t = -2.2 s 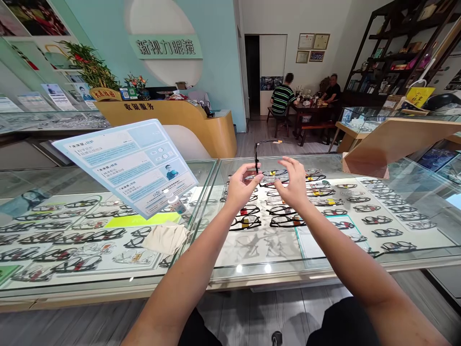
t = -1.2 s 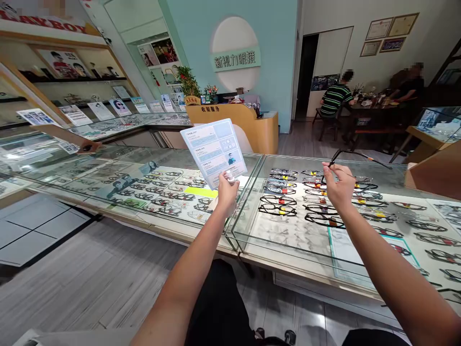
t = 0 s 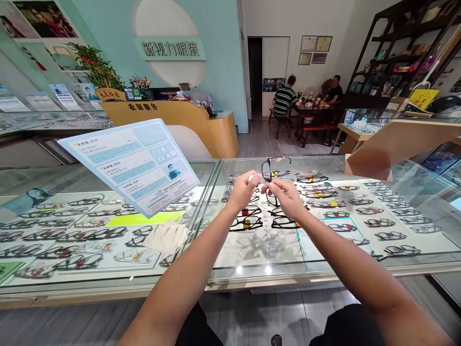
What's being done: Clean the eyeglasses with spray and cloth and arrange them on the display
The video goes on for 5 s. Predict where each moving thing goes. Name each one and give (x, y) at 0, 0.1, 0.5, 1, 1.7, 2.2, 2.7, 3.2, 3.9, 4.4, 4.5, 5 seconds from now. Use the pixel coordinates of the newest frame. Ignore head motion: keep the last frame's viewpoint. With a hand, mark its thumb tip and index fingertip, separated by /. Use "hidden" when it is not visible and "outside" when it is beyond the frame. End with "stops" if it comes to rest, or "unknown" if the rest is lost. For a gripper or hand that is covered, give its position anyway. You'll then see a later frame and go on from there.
black-framed eyeglasses: (269, 178) (268, 179) (278, 171) (285, 167) (287, 167) (283, 170) (280, 173) (279, 174) (279, 175) (279, 174) (279, 174) (285, 168)
small spray bottle: (252, 181) (252, 181) (260, 184) (229, 167) (216, 176) stops
beige cleaning cloth: (166, 237) (166, 237) (166, 237) (166, 237) (166, 237) (173, 242) (172, 243) (168, 256) (165, 255) (150, 232) (159, 230) (258, 186)
left hand: (260, 174)/(257, 186) (258, 173)/(257, 187) (270, 182)/(264, 194) (236, 167)/(233, 167) (225, 178)/(212, 170) (185, 227)/(174, 237) (165, 236)/(157, 241) (144, 247)/(144, 248) (159, 236)/(157, 235) (158, 198)/(154, 205) (170, 181)/(168, 190) (253, 158)/(247, 168)
right hand: (269, 184)/(262, 195) (268, 185)/(261, 196) (278, 173)/(268, 181) (286, 167)/(276, 172) (287, 167)/(278, 172) (283, 170)/(275, 176) (279, 174)/(272, 181) (279, 175)/(271, 182) (277, 176)/(271, 184) (278, 176)/(271, 183) (278, 176)/(271, 182) (288, 167)/(279, 171)

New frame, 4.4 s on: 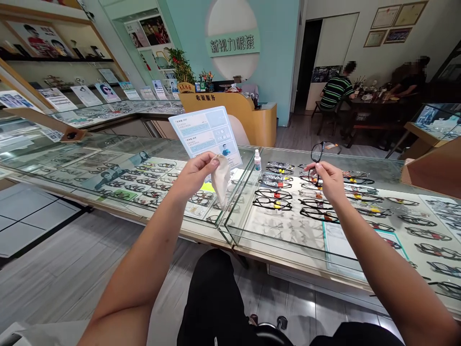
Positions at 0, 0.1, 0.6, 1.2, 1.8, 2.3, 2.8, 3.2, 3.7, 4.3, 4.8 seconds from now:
black-framed eyeglasses: (316, 162) (317, 162) (324, 157) (330, 156) (318, 157) (316, 156) (316, 156) stops
beige cleaning cloth: (221, 179) (230, 175) (293, 166) (312, 168) (307, 174) stops
left hand: (222, 161)/(217, 167) (234, 149)/(228, 158) (294, 143)/(287, 152) (307, 168)/(302, 174) (314, 171)/(298, 163) (316, 178)/(318, 166) (311, 165)/(312, 176) (317, 173)/(314, 170) (312, 166)/(312, 173) (311, 165)/(311, 169) (309, 163)/(313, 167)
right hand: (315, 164)/(307, 170) (316, 163)/(307, 169) (328, 155)/(317, 159) (330, 154)/(320, 152) (317, 159)/(306, 160) (318, 160)/(306, 161) (319, 159)/(308, 162) (315, 161)/(302, 162) (314, 161)/(304, 163) (312, 164)/(309, 168) (313, 163)/(311, 168)

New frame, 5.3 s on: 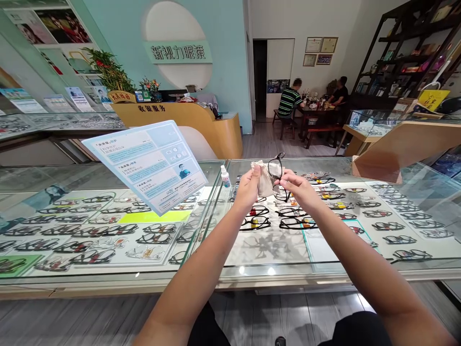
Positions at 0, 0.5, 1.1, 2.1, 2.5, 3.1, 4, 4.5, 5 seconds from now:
black-framed eyeglasses: (278, 179) (279, 182) (275, 182) (277, 188) (281, 177) (281, 177) (278, 172) (275, 90) (283, 91)
beige cleaning cloth: (262, 180) (266, 187) (267, 186) (266, 188) (260, 183) (251, 175) (252, 181) (227, 120) (229, 121)
left hand: (260, 165)/(266, 175) (276, 178)/(273, 179) (270, 171)/(270, 176) (275, 174)/(271, 179) unknown
right hand: (280, 181)/(276, 185) (281, 183)/(278, 187) (278, 187)/(277, 192) (274, 194)/(272, 196) (285, 181)/(284, 184) (285, 180)/(285, 185) (292, 178)/(290, 169) (301, 116)/(331, 67) (308, 117)/(335, 71)

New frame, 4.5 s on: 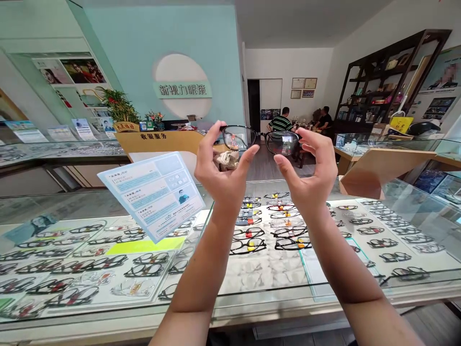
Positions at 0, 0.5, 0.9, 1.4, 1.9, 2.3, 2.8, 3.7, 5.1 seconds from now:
black-framed eyeglasses: (261, 140) (267, 139) (266, 140) (266, 140) (264, 141) (262, 145) (263, 145) (267, 146) (270, 144)
beige cleaning cloth: (227, 160) (229, 160) (230, 160) (229, 161) (228, 161) (228, 161) (228, 162) (237, 160) (236, 161)
right hand: (279, 157)/(295, 129) (285, 156)/(299, 129) (286, 154)/(299, 129) (287, 154)/(299, 131) (285, 155)/(294, 137) (281, 157)/(289, 143) (282, 158)/(289, 146) (280, 166)/(299, 135) (305, 142)/(304, 139)

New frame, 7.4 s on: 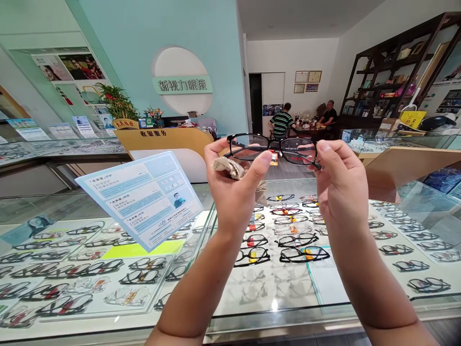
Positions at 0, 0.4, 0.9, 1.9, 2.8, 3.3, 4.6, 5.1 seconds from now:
black-framed eyeglasses: (274, 150) (277, 149) (286, 160) (370, 269) (354, 252) stops
beige cleaning cloth: (230, 168) (237, 170) (242, 183) (249, 202) (244, 211) (242, 205) (254, 214) (255, 214)
clear-framed eyeglasses: hidden hidden hidden hidden (338, 221) (273, 200) (268, 209) (269, 210)
left hand: (271, 152)/(235, 142) (269, 148)/(243, 146) unknown
right hand: (319, 144)/(314, 152) (324, 145)/(314, 149) (286, 177)/(281, 167) (354, 250)/(347, 249) (346, 228)/(342, 229) (282, 204)/(273, 201) (272, 209)/(271, 210) (273, 210)/(273, 214)

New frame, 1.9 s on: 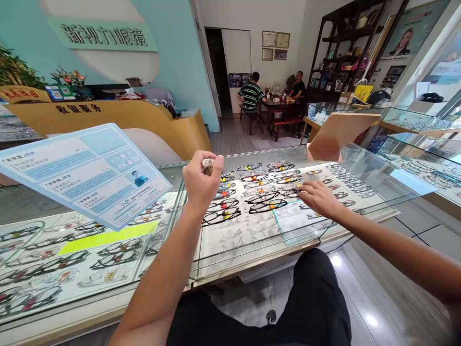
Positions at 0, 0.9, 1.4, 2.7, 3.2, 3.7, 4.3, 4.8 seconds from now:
black-framed eyeglasses: (305, 203) (297, 195) stops
beige cleaning cloth: (208, 165) (207, 177) (205, 174) (219, 181) (220, 180) (218, 179) (202, 174) (227, 183)
clear-framed eyeglasses: hidden (293, 180) (233, 165) (231, 175) (232, 176) (234, 173) (234, 175) (239, 166)
left hand: (221, 159)/(217, 165) (217, 171)/(214, 179) (215, 172)/(217, 173) (233, 177)/(230, 181) (234, 177)/(231, 182) (229, 175)/(228, 179) (206, 169)/(209, 169) (230, 182)/(235, 175)
right hand: (300, 197)/(297, 197) (298, 184)/(296, 186) (241, 168)/(234, 167) (234, 174)/(234, 176) (235, 174)/(236, 179) (237, 172)/(239, 177) (237, 174)/(240, 178) (240, 167)/(244, 171)

